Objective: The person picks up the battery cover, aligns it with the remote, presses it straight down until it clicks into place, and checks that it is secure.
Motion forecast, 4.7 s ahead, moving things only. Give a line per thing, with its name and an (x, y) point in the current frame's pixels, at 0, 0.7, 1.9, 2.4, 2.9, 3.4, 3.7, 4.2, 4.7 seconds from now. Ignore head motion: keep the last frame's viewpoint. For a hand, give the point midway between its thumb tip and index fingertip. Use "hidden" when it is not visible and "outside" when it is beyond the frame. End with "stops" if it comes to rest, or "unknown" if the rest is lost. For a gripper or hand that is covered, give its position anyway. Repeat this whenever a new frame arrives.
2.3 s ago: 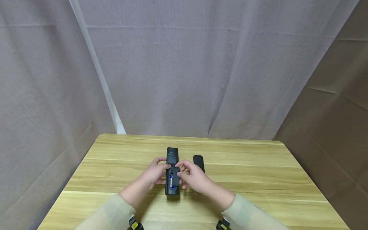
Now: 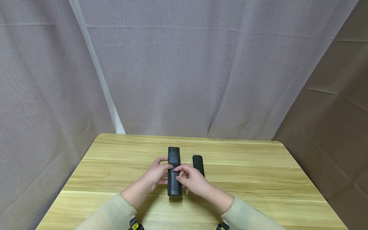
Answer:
right hand: (181, 173) (182, 174) (186, 166) (187, 166) (187, 166) (188, 165) (187, 166) (188, 167) (197, 170)

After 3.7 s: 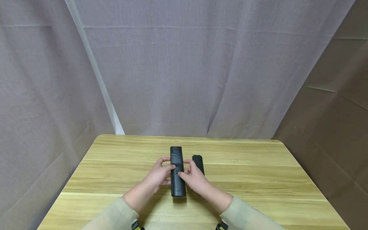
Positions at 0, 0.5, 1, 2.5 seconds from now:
large black remote control: (178, 171) (175, 172) (169, 171) (156, 171)
black battery cover: (178, 181) (176, 181) (170, 181) (156, 180)
left hand: (179, 161) (177, 162) (171, 162) (160, 162)
right hand: (187, 166) (188, 167) (197, 170) (232, 189)

